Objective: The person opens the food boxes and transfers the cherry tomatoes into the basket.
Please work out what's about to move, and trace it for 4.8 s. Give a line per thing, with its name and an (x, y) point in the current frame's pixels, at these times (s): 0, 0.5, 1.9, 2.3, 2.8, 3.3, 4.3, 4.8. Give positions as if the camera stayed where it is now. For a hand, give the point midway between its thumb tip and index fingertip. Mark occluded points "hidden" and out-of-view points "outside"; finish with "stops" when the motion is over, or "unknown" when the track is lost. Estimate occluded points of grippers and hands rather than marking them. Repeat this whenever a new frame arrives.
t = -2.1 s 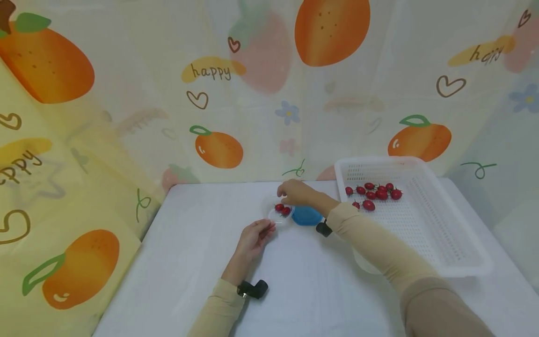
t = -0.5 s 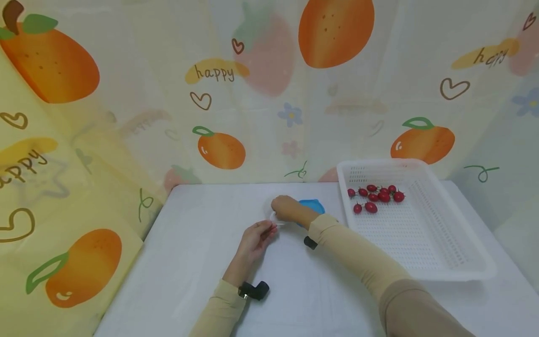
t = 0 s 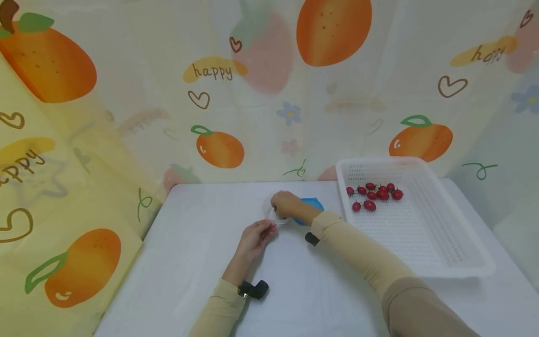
red cherry tomato: hidden (279, 197) (339, 173) (357, 176) (373, 183) (381, 194) (383, 205) (383, 205)
right hand: (272, 210) (272, 201) (328, 175) (346, 179) (362, 189) (373, 200) (369, 191) (342, 177)

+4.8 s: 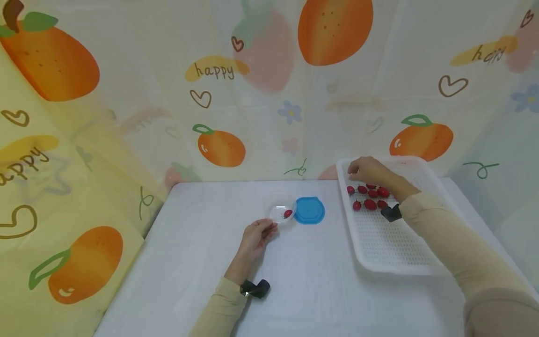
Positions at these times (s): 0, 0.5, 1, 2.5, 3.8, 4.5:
red cherry tomato: (288, 213) (288, 213) (288, 213) hidden (282, 196) (316, 175)
right hand: (343, 176) (312, 176) (286, 189) (274, 211) (279, 202) (307, 181)

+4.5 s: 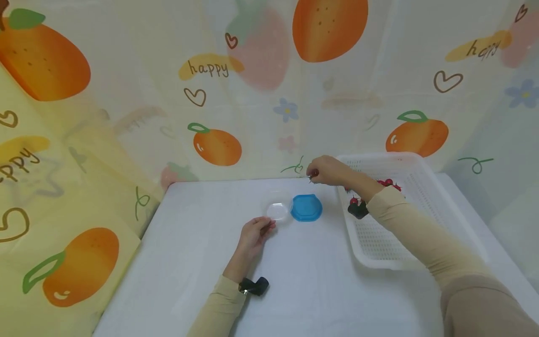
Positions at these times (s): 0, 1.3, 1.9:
red cherry tomato: (312, 173) (389, 186) (396, 201)
right hand: (303, 179) (380, 192) (383, 199)

